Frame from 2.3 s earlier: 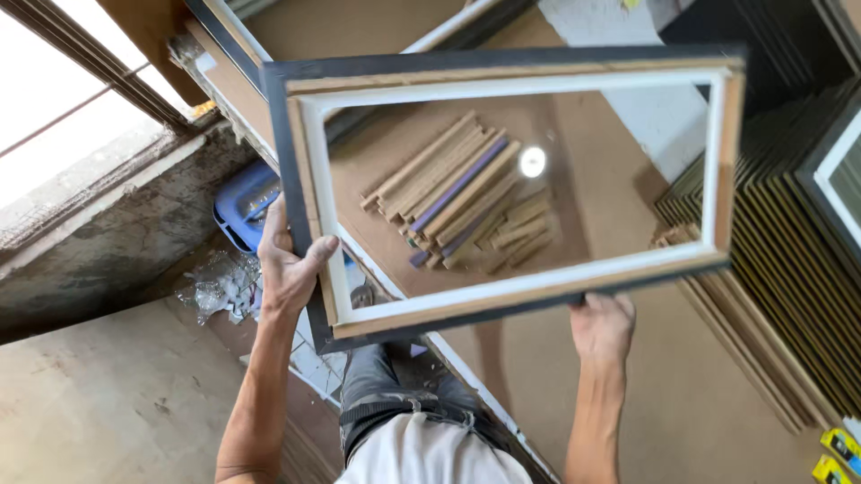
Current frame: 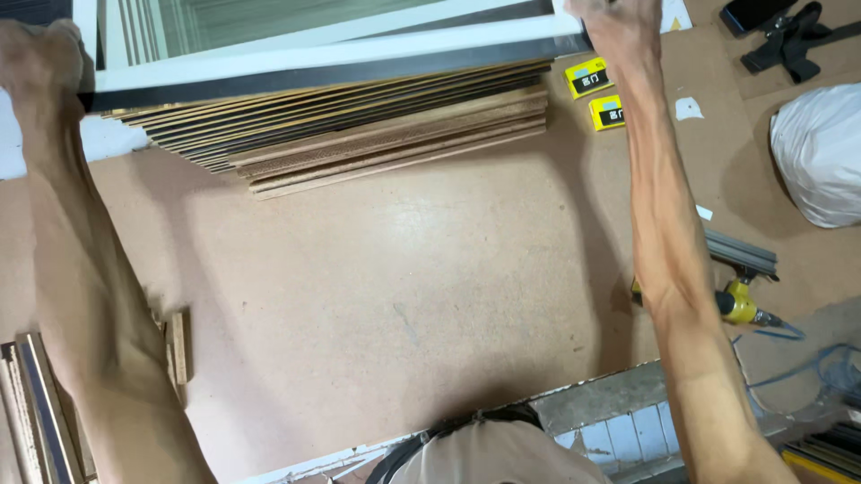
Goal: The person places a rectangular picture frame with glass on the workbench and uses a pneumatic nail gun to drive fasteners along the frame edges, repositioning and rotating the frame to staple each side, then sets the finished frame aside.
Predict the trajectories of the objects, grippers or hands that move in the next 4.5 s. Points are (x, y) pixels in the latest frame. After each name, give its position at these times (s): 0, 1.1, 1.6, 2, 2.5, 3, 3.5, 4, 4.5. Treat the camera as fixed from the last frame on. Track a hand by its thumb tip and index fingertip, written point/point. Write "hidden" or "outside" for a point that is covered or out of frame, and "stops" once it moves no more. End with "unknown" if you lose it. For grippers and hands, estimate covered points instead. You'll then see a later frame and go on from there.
yellow pneumatic nail gun: (720, 282) (691, 279) (698, 275) (683, 284) (670, 279) (666, 280) (663, 276) (609, 263) (565, 252)
long thin wooden strip: hidden hidden (399, 174) (401, 257) (406, 251) (404, 253) (405, 254) stops
left hand: (83, 63)/(80, 76) (343, 238)/(341, 229) (388, 172)/(388, 169) (382, 268)/(383, 256) (406, 257)/(403, 247) (467, 236)/(464, 228) (470, 235)/(468, 226) (471, 237)/(468, 232) (474, 238)/(471, 234)

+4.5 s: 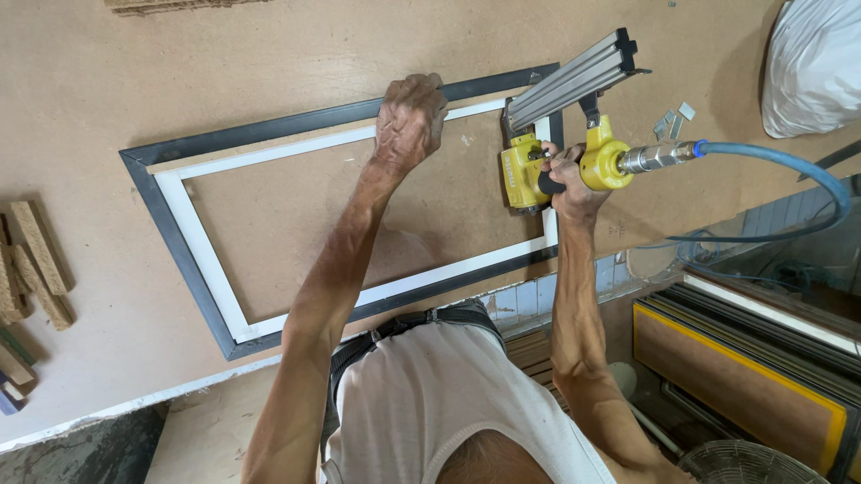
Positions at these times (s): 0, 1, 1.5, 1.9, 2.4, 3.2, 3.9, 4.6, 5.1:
yellow pneumatic nail gun: (565, 144) (478, 161) (472, 158) (433, 171) (335, 183) (375, 183) (382, 140) (358, 156) (319, 135)
long thin wooden strip: (347, 129) (358, 122) (360, 121) (363, 114) (380, 113) (352, 118) (332, 101) stops
left hand: (442, 110)/(439, 105) (380, 122)/(378, 110) (370, 120)/(368, 116) (342, 128)/(339, 114) (245, 138)/(251, 123) (227, 150)/(227, 129) (86, 229)/(74, 230) (176, 199)/(161, 196) (192, 199)/(176, 197)
right hand: (560, 163)/(571, 154) (474, 191)/(483, 191) (467, 188)/(476, 175) (428, 200)/(435, 198) (337, 213)/(343, 200) (379, 212)/(387, 195) (396, 163)/(397, 159) (379, 176)/(378, 171) (354, 155)/(354, 147)

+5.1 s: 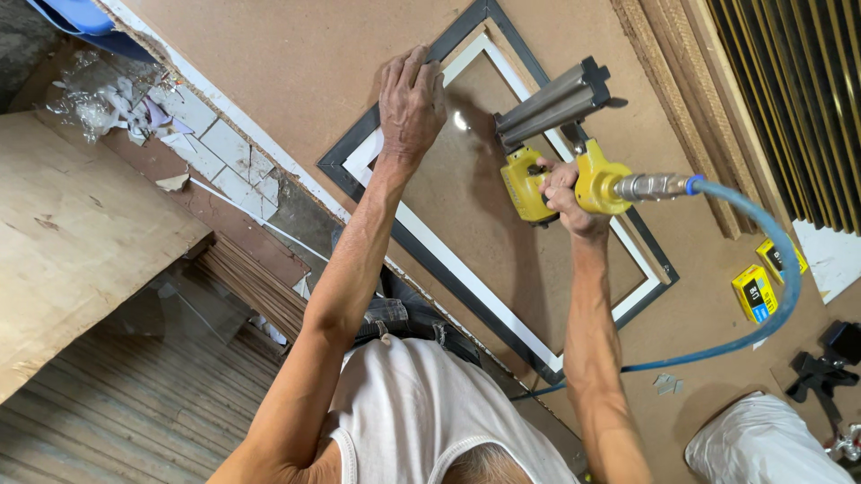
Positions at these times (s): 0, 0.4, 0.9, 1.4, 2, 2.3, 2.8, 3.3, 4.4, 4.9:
yellow pneumatic nail gun: (558, 155) (543, 87) (543, 85) (548, 99) (553, 144) (553, 139) (553, 135) (553, 135) (555, 149) (555, 150)
short wooden strip: hidden hidden hidden hidden hidden outside outside (318, 42) (265, 8) outside
left hand: (437, 75)/(433, 61) (440, 82)/(437, 69) (443, 83)/(438, 68) (444, 85)/(441, 71) outside outside outside (312, 42)/(329, 43) (246, 28)/(236, 12) outside
right hand: (554, 188)/(565, 185) (544, 121)/(554, 122) (546, 120)/(555, 119) (551, 138)/(562, 133) (552, 175)/(562, 172) (552, 171)/(563, 165) (551, 165)/(559, 170) (548, 163)/(558, 168) (550, 176)/(559, 174) (546, 179)/(559, 171)

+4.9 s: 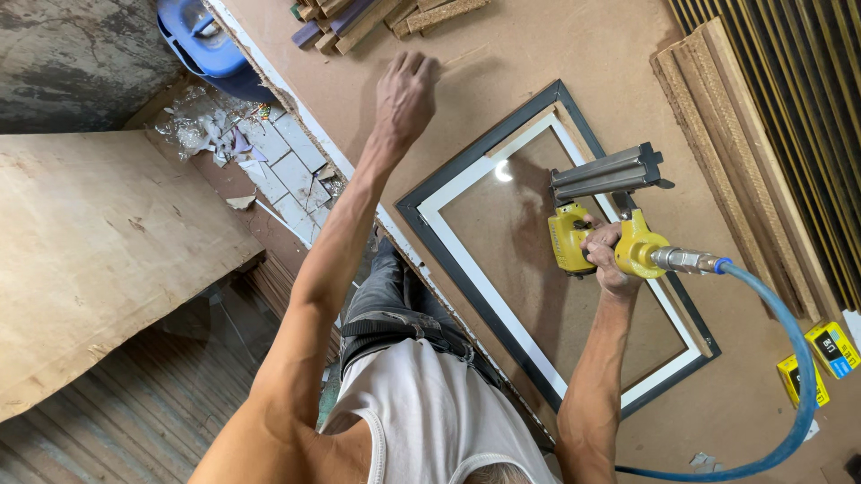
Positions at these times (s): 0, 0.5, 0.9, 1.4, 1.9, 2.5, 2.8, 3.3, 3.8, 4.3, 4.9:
black picture frame with glass and white border: (561, 258) (561, 258) (561, 258) (561, 258) (561, 258) (561, 258) (561, 258) (561, 258) (561, 258) (536, 257) (620, 206)
yellow pneumatic nail gun: (605, 219) (602, 216) (609, 216) (608, 215) (591, 214) (547, 194) (534, 199) (532, 201) (534, 205) (636, 433) (636, 475)
short wooden strip: hidden hidden (427, 112) (458, 166) (469, 162) (475, 167) (476, 171) (477, 169) (477, 169) (588, 407) (588, 407)
right hand: (594, 244)/(608, 239) (592, 242)/(604, 241) (598, 237)/(608, 239) (597, 239)/(606, 241) (583, 238)/(593, 238) (547, 222)/(554, 225) (537, 231)/(545, 232) (536, 235)/(542, 235) (536, 240)/(542, 240) (618, 445)/(626, 453) (627, 473)/(633, 478)

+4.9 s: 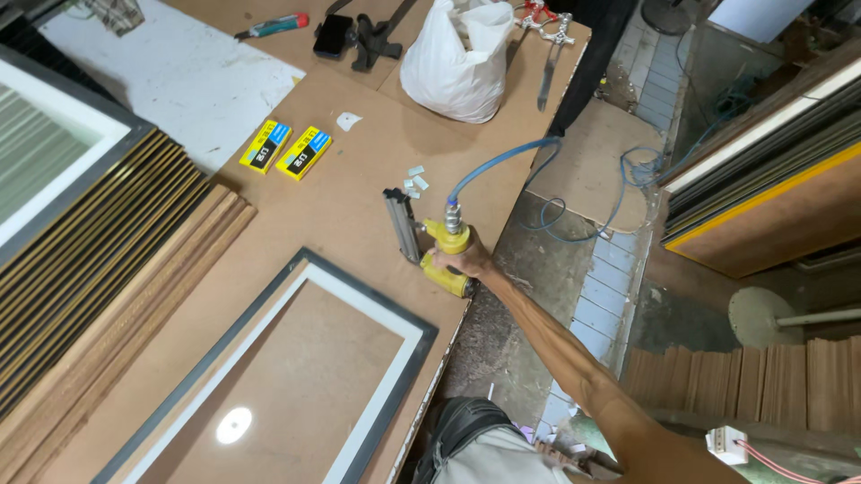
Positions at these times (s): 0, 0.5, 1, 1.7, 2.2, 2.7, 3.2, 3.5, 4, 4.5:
black picture frame with glass and white border: (159, 439) (31, 433) (287, 368) (300, 373) (328, 374) (312, 432) stops
long thin wooden strip: hidden hidden hidden hidden hidden hidden (112, 323) (108, 333) (162, 396) (185, 356)
right hand: (435, 256)/(437, 249) (424, 264)/(423, 251) (427, 260)/(429, 253) (429, 252)/(436, 243) (437, 252)/(434, 228) (448, 249)/(447, 231) (443, 246)/(444, 233) stops

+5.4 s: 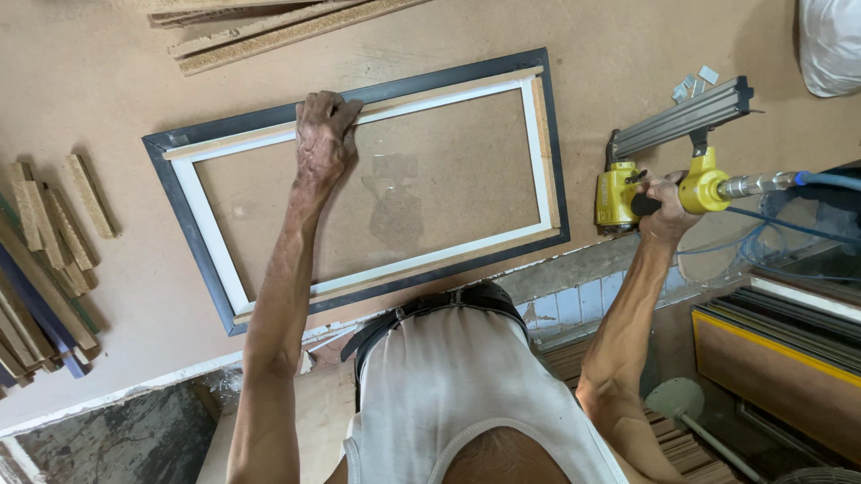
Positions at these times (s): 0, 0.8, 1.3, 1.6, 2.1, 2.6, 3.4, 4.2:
yellow pneumatic nail gun: (666, 164) (651, 176) (655, 173) (657, 171) (660, 169) (662, 173) (667, 144) (569, 120)
long thin wooden strip: (355, 113) (368, 129) (377, 116) (373, 120) (361, 128) (367, 125) (362, 130) (357, 136)
left hand: (353, 119)/(358, 104) (351, 134)/(350, 123) (354, 128)/(356, 114) (374, 126)/(369, 108) (447, 99)/(449, 91) (443, 103)/(445, 91) (448, 99)/(449, 93) (455, 104)/(455, 97)
right hand: (665, 179)/(677, 169) (642, 184)/(653, 181) (641, 185)/(651, 180) (638, 185)/(650, 181) (646, 187)/(670, 172) (657, 185)/(672, 177) (652, 172)/(665, 169) (564, 144)/(574, 138)

